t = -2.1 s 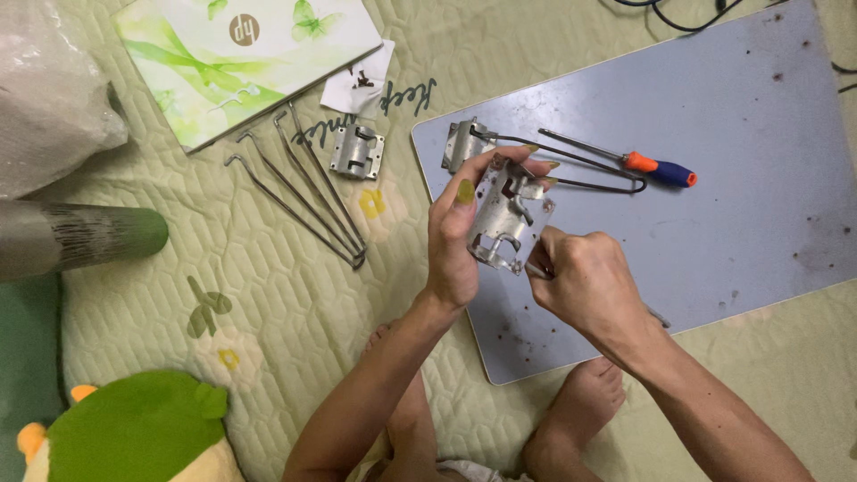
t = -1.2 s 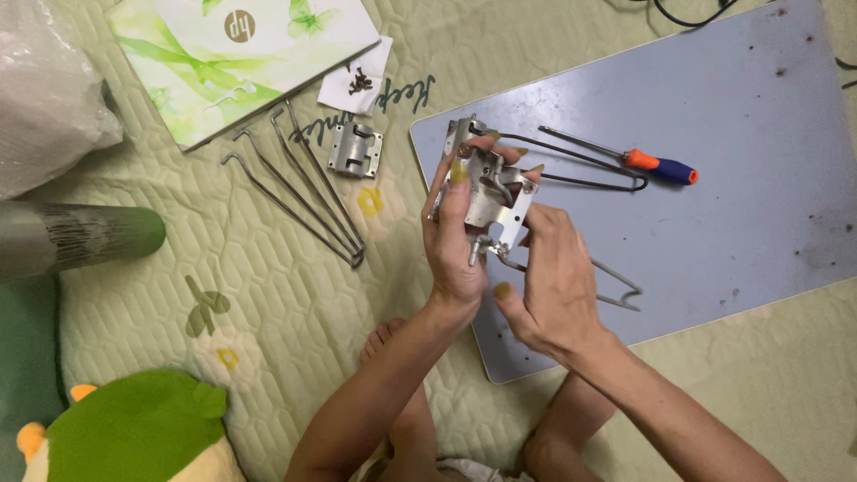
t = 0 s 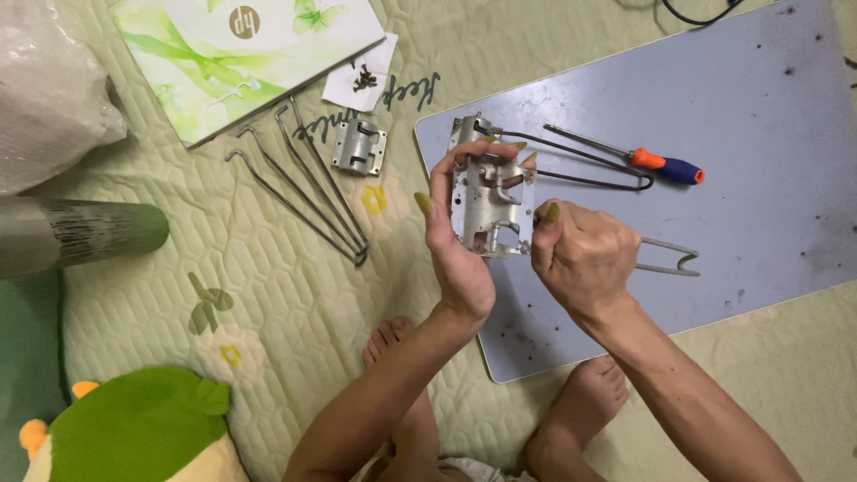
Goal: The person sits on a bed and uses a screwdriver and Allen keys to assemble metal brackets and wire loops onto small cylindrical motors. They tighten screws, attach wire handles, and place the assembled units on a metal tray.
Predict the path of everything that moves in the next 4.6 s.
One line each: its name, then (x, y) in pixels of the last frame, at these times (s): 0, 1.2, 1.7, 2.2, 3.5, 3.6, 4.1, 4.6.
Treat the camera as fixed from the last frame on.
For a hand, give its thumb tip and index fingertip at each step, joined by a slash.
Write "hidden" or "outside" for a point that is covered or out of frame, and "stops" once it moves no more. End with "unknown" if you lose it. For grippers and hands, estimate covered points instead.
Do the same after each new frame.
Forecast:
gray wire hairpin leg: (640, 254) (649, 252) (659, 246) (658, 261) (655, 268) (657, 270) (661, 274) (662, 259)
left hand: (423, 194)/(482, 148) (446, 200)/(492, 155) (426, 202)/(494, 159) (396, 204)/(494, 150) (406, 186)/(491, 147) (414, 181)/(497, 150) (428, 166)/(501, 154) (427, 176)/(502, 153)
right hand: (552, 203)/(548, 229) (554, 209)/(555, 222) (557, 204)/(560, 217) (561, 207)/(566, 223) (552, 210)/(562, 230) (551, 212)/(562, 231) (553, 214)/(568, 244) (554, 211)/(564, 220)

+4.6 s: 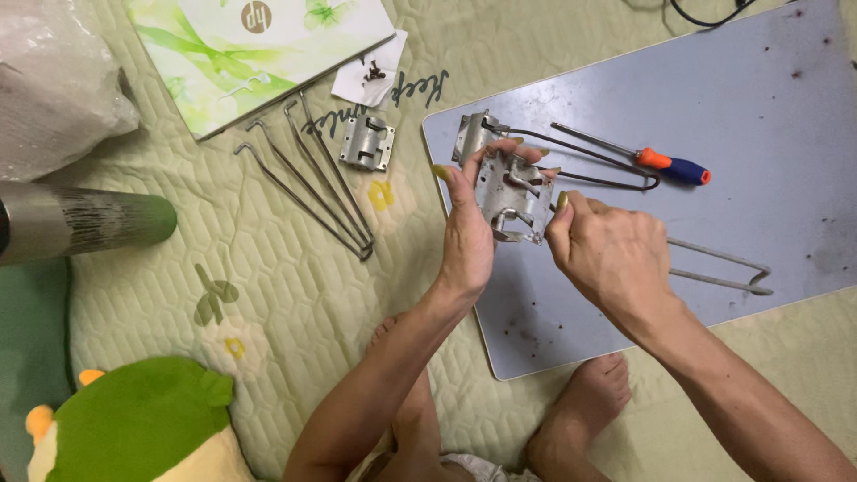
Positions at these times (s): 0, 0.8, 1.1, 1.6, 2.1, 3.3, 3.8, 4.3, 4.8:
metal hinge bracket: (513, 197) (505, 200) (502, 195) (523, 200) (526, 226) (576, 192) (521, 310) (540, 323) (552, 323)
gray wire hairpin leg: (671, 257) (665, 253) (652, 246) (596, 269) (607, 247) (554, 276) (622, 249) (615, 238) (622, 245)
left hand: (439, 169)/(514, 148) (449, 178)/(510, 146) (445, 162)/(497, 147) (490, 187)/(502, 203) (500, 221)/(495, 221) (545, 241)/(537, 242) (484, 227)/(484, 221) (495, 259)/(490, 249) (509, 316)/(501, 304)
right hand: (564, 208)/(573, 218) (553, 215)/(568, 218) (536, 229)/(552, 193) (571, 221)/(554, 247) (557, 268)/(567, 217) (552, 234)/(583, 248) (579, 303)/(548, 276) (597, 302)/(553, 280) (603, 307)/(557, 283)

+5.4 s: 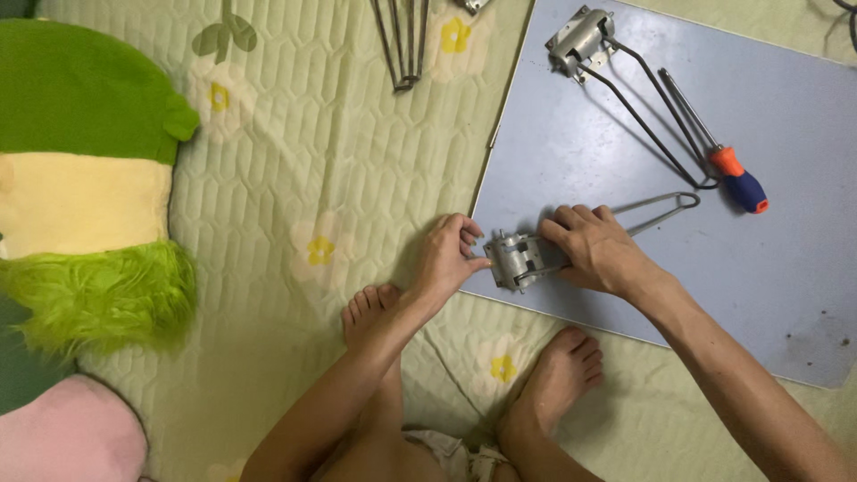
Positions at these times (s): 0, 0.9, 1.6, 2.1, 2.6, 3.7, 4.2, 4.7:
gray wire hairpin leg: (623, 224) (625, 221) (622, 220) (626, 223) (641, 236) (626, 220) stops
left hand: (488, 266)/(477, 234) (496, 268)/(487, 227) (525, 292)/(524, 236) (526, 288)/(517, 233) (529, 290)/(522, 237) (494, 262)/(475, 214) (486, 262)/(463, 213) (493, 265)/(462, 210)
right hand: (569, 272)/(544, 230) (568, 271)/(552, 223) (553, 274)/(557, 222) (550, 279)/(570, 233) (549, 282)/(549, 235) (547, 275)/(544, 227) stops

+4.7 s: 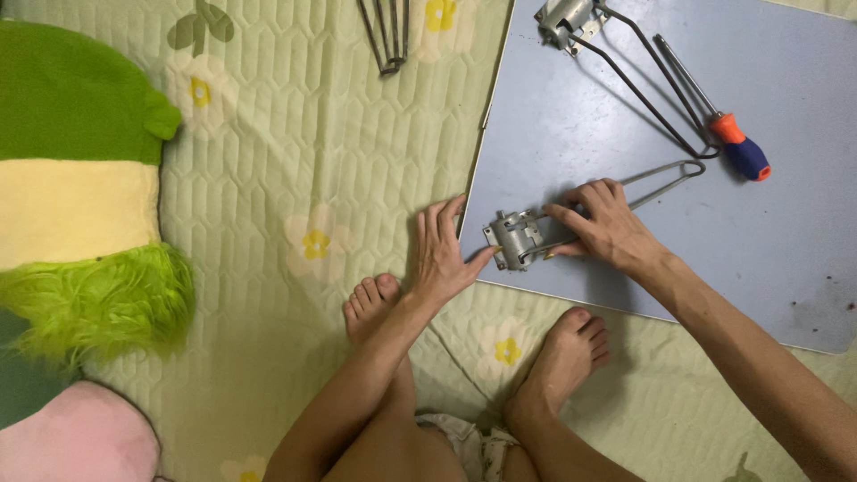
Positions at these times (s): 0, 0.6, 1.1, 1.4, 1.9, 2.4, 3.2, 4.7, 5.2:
metal hinge bracket: (514, 240) (513, 238) (512, 238) (513, 238) (512, 234) (498, 233) stops
gray wire hairpin leg: (627, 194) (626, 192) (625, 192) (626, 192) (625, 187) (604, 193) stops
orange and blue screwdriver: (720, 119) (720, 119) (720, 119) (720, 119) (720, 119) (729, 122) (718, 111) (623, 232) (628, 271)
small dark screw: hidden hidden hidden hidden hidden hidden hidden (519, 120) (491, 173)
left hand: (492, 248)/(458, 194) (489, 249)/(459, 193) (490, 248)/(458, 192) (489, 249)/(457, 193) (488, 246)/(457, 189) (468, 126)/(460, 104) outside (493, 130)/(511, 119) (465, 176)/(477, 163)
right hand: (554, 257)/(545, 208) (554, 254)/(546, 207) (552, 254)/(545, 206) (554, 254)/(547, 207) (552, 252)/(544, 203) (720, 135)/(742, 123) (721, 133)/(736, 119) (629, 255)/(629, 231) (639, 289)/(639, 265)

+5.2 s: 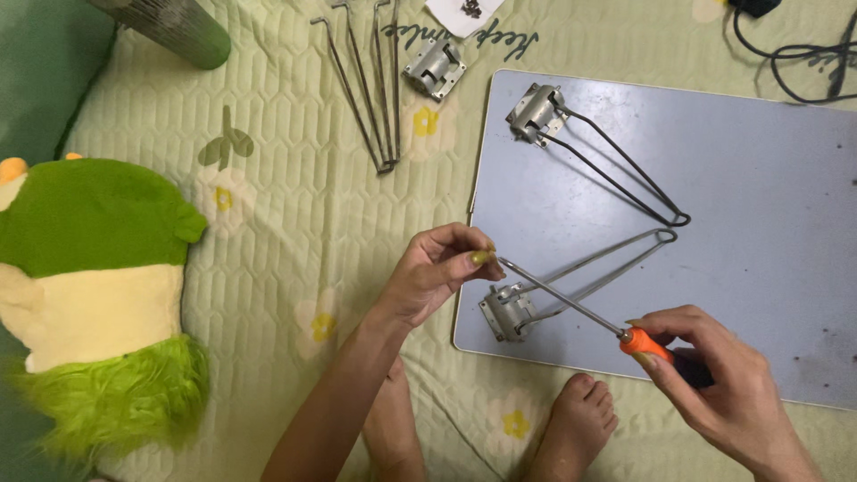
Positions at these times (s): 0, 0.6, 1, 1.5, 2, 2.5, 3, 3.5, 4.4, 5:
orange and blue screwdriver: (628, 336) (620, 333) (612, 328) (605, 327) (614, 327) (611, 325) (606, 339) (542, 338) (538, 332) (515, 336)
small dark screw: (494, 257) (502, 273) (493, 257) (490, 250) (493, 248) (496, 247) (501, 284) hidden hidden hidden
left hand: (473, 261)/(481, 249) (487, 270)/(496, 260) (484, 250)/(488, 240) (470, 229)/(494, 223) (482, 240)/(494, 228) (482, 237)/(495, 227) (451, 261)/(452, 249) (525, 324)/(548, 329) (531, 323)/(548, 325) (516, 318)/(533, 321)
right hand: (647, 353)/(642, 330) (636, 351)/(639, 322) (627, 343)/(628, 321) (624, 343)/(621, 323) (630, 343)/(629, 324) (626, 342)/(625, 320) (641, 375)/(637, 337) (566, 371)/(564, 338) (561, 362)/(555, 328) (565, 382)/(529, 348)

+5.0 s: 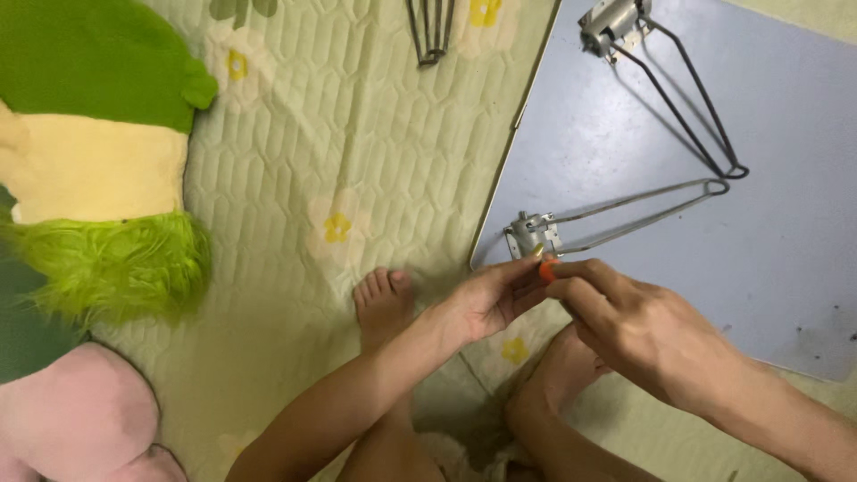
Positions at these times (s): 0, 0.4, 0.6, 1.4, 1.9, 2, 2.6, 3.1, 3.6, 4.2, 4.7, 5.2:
orange and blue screwdriver: (548, 270) (537, 247) (537, 253) (530, 268) (544, 251) (544, 254) (567, 255) (548, 243) (531, 236) (542, 242) (544, 226) (529, 230)
left hand: (529, 256)/(546, 262) (497, 238)/(513, 254) (483, 215)/(493, 200) (534, 299)/(543, 258) (574, 269)/(579, 239) (567, 265)/(564, 246) (605, 289)/(586, 255) (578, 256)/(559, 241) (542, 252)/(552, 231) (539, 251)/(531, 226) (546, 244)/(537, 221) (540, 239)/(529, 216)
right hand: (585, 327)/(555, 287) (545, 260)/(556, 240) (547, 239)/(603, 270) (512, 270)/(559, 280) (541, 289)/(553, 249) (557, 291)/(548, 260) (552, 272)/(599, 292) (535, 216)/(588, 224) (557, 248)/(557, 234) (526, 243)/(572, 235) (566, 239)/(583, 215) (571, 239)/(535, 204)

